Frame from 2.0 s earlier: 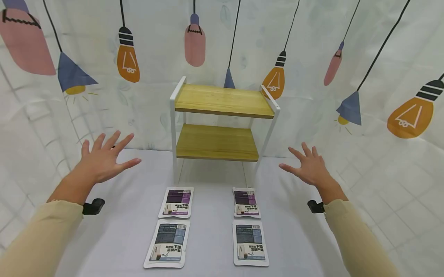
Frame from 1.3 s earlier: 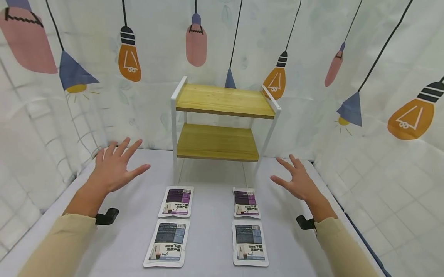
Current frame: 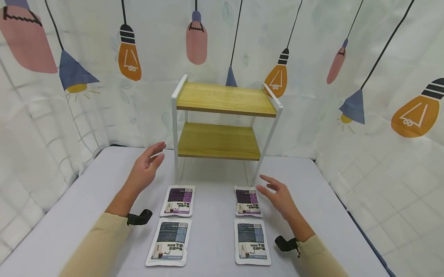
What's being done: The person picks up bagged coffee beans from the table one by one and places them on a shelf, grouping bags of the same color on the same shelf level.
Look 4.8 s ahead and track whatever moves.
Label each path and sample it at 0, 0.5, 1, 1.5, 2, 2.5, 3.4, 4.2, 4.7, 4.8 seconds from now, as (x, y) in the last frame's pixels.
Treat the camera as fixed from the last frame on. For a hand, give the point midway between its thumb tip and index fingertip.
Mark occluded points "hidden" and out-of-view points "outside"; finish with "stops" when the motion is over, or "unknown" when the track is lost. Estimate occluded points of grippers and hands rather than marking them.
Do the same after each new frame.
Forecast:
left hand: (156, 149) (161, 141) (164, 134) (167, 133) stops
right hand: (253, 182) (247, 189) (243, 195) (239, 199) stops

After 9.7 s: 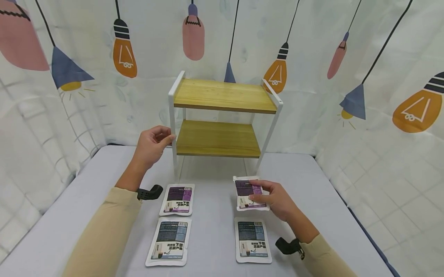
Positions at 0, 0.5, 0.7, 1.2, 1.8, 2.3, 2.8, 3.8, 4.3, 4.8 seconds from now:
purple and white coffee bag: (250, 193) (251, 190) (251, 189) (254, 186) (254, 180) (259, 172) (260, 167) (261, 155) (261, 147) (261, 140)
right hand: (243, 192) (243, 188) (244, 187) (247, 184) (248, 178) (252, 169) (254, 164) (255, 151) (255, 144) (256, 136)

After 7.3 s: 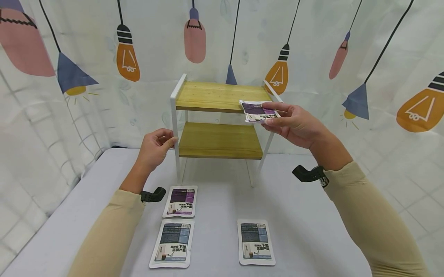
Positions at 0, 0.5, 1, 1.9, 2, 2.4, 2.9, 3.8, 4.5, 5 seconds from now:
purple and white coffee bag: (260, 112) (259, 110) (258, 107) (256, 104) (256, 104) (256, 103) (255, 101) (254, 99) stops
right hand: (257, 111) (257, 109) (257, 108) (257, 106) (257, 106) (256, 105) (256, 105) (255, 105) (253, 103) (251, 102)

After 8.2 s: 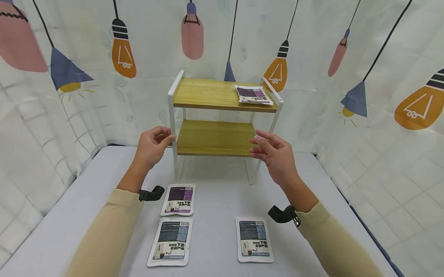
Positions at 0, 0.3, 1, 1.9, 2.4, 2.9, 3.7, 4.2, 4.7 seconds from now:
right hand: (251, 133) (245, 142) (230, 160) (208, 176) (198, 181) (188, 186) (183, 190) (178, 193) (173, 198)

